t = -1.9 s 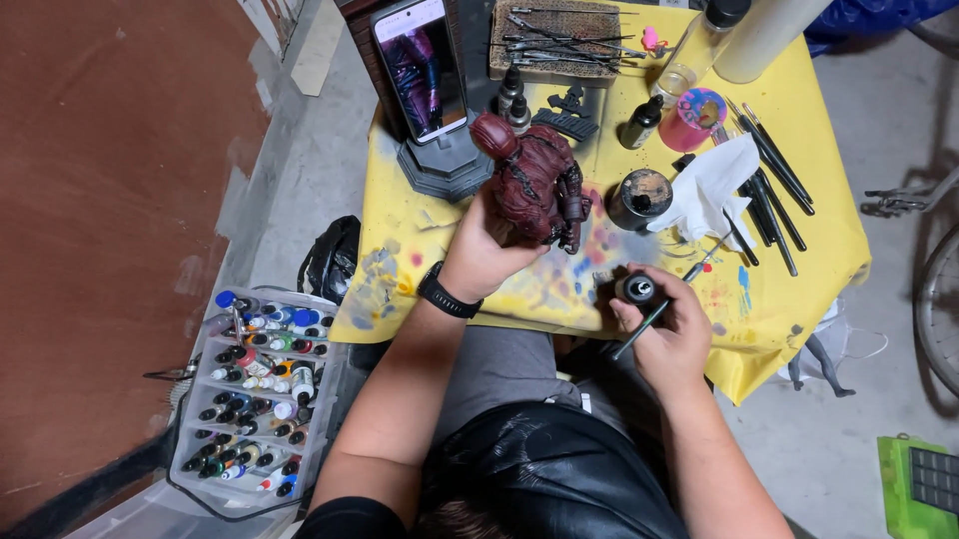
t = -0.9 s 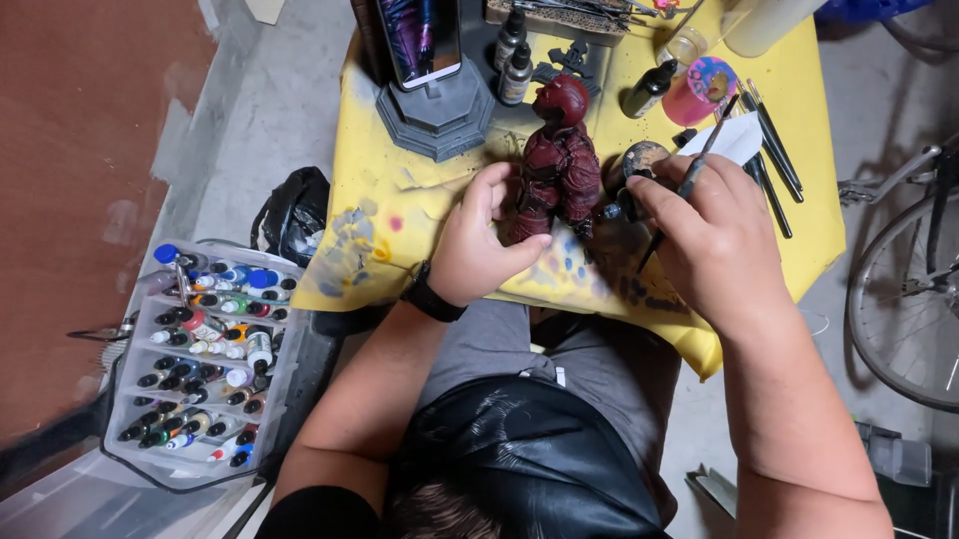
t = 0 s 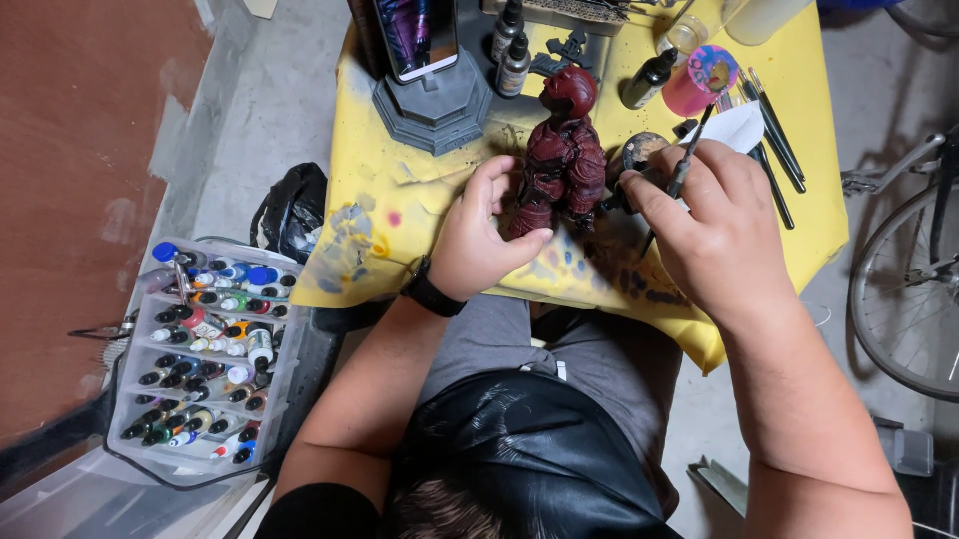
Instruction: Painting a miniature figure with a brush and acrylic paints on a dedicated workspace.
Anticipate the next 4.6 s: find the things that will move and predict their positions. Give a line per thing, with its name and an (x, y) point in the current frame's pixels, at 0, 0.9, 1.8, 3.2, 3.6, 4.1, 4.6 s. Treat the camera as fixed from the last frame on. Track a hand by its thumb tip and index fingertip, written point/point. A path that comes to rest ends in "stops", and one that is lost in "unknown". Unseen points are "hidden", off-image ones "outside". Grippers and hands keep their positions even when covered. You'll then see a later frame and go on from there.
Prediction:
dark red miniature figure: (562, 154) (560, 152) (547, 158) (555, 188) (546, 207) (548, 213) (547, 200)
long dark-handled paintbrush: (677, 178) (722, 206) (771, 335) (693, 293) (698, 319) (695, 316) (688, 317)
small black paint bottle: (617, 199) (674, 208) (685, 230) stops
left hand: (546, 235)/(509, 160) (546, 232)/(508, 159) (545, 230)/(507, 153) (551, 231)/(527, 164) (533, 236)/(517, 168) (529, 237)/(521, 169) (539, 235)/(521, 175)
right hand: (670, 182)/(629, 176) (657, 226)/(681, 187) (765, 305)/(753, 259) (650, 259)/(643, 254) (656, 276)/(647, 274) (655, 275)/(644, 273) (647, 279)/(639, 277)

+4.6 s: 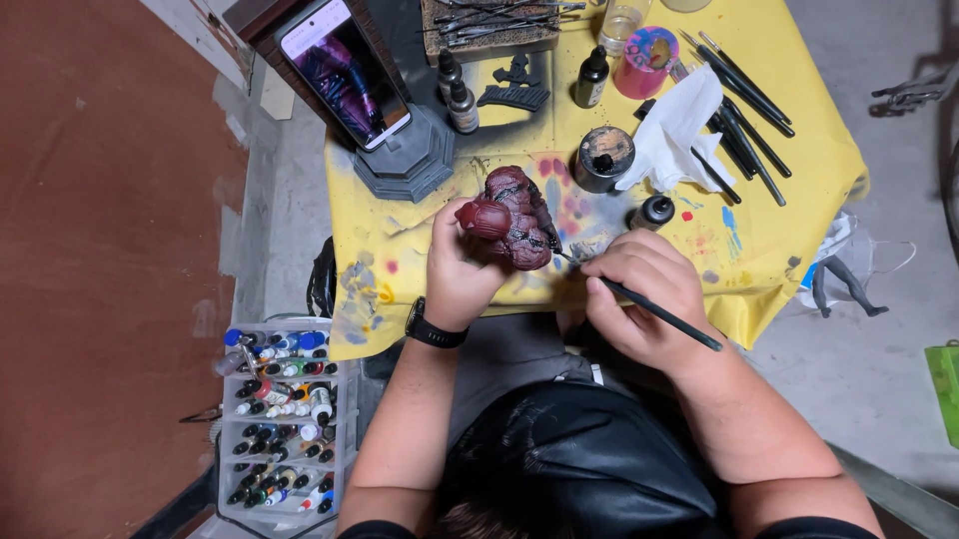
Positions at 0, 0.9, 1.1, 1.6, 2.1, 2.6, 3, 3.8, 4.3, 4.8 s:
long dark-handled paintbrush: (640, 301) (647, 296) (654, 297) (655, 288) (651, 284) (647, 280) (649, 285) (652, 286) (644, 282) (643, 281)
right hand: (590, 273)/(586, 273) (599, 265)/(592, 265) (607, 271)/(600, 268) (608, 262)/(601, 263) (601, 261)/(597, 263) (601, 257)/(598, 256) (598, 263)/(594, 265) (599, 264)/(594, 262) (592, 260)/(589, 259) (588, 259)/(587, 261)

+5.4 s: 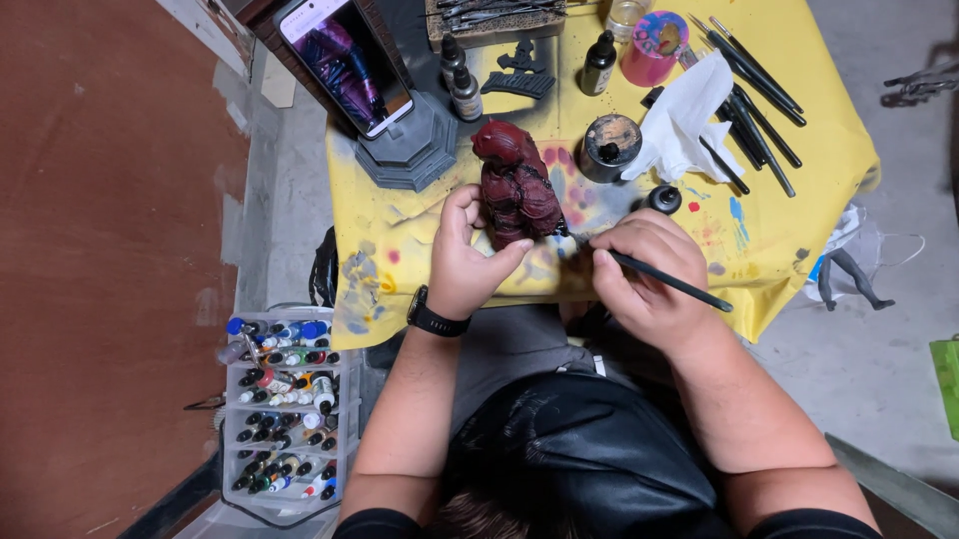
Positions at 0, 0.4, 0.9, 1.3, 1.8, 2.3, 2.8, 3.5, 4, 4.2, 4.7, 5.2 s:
dark red miniature figure: (517, 184) (514, 180) (512, 186) (512, 195) (507, 210) (469, 184) (469, 187) (468, 189) (481, 193) (488, 195) (497, 201) (499, 191)
long dark-handled paintbrush: (649, 271) (660, 279) (646, 281) (647, 284) (650, 289) (663, 307) (643, 305) (640, 312) (668, 378) (662, 372) (661, 364) (689, 357)
left hand: (533, 242)/(491, 189) (531, 244)/(488, 186) (528, 246)/(490, 189) (530, 241)/(489, 188) (532, 243)/(486, 201) (507, 248)/(456, 175) (505, 252)/(455, 180) (503, 253)/(454, 181) (529, 267)/(500, 189) (525, 267)/(507, 196) (532, 280)/(516, 205) (531, 257)/(503, 185)
right hand: (598, 246)/(592, 245) (603, 250)/(597, 248) (594, 247)/(587, 246) (592, 251)/(587, 250) (596, 259)/(592, 260) (614, 284)/(607, 275) (592, 281)/(585, 273) (590, 288)/(580, 282) (610, 350)/(600, 339) (609, 341)/(598, 332) (601, 332)/(587, 321) (623, 327)/(622, 310)

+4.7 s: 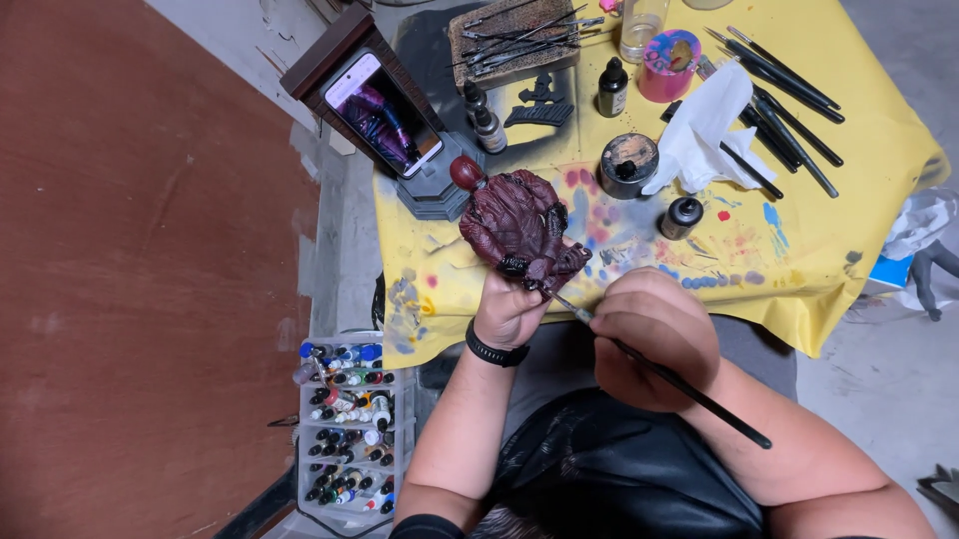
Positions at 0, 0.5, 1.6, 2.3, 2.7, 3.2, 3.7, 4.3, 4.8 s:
dark red miniature figure: (515, 223) (517, 214) (499, 188) (512, 194) (513, 194) (506, 191) stops
long dark-handled paintbrush: (659, 368) (691, 361) (645, 291) (608, 258) (630, 255) (637, 270) (615, 280) stops
left hand: (553, 295)/(534, 225) (550, 273)/(521, 208) (534, 251)/(477, 215) (543, 262)/(484, 225) (543, 259)/(486, 223) (539, 246)/(490, 217) stops
right hand: (599, 339)/(586, 329) (624, 334)/(623, 318) (602, 267)/(603, 260) (565, 240)/(571, 235) (580, 233)/(586, 231) (595, 245)/(598, 246) (576, 259)/(582, 252) stops

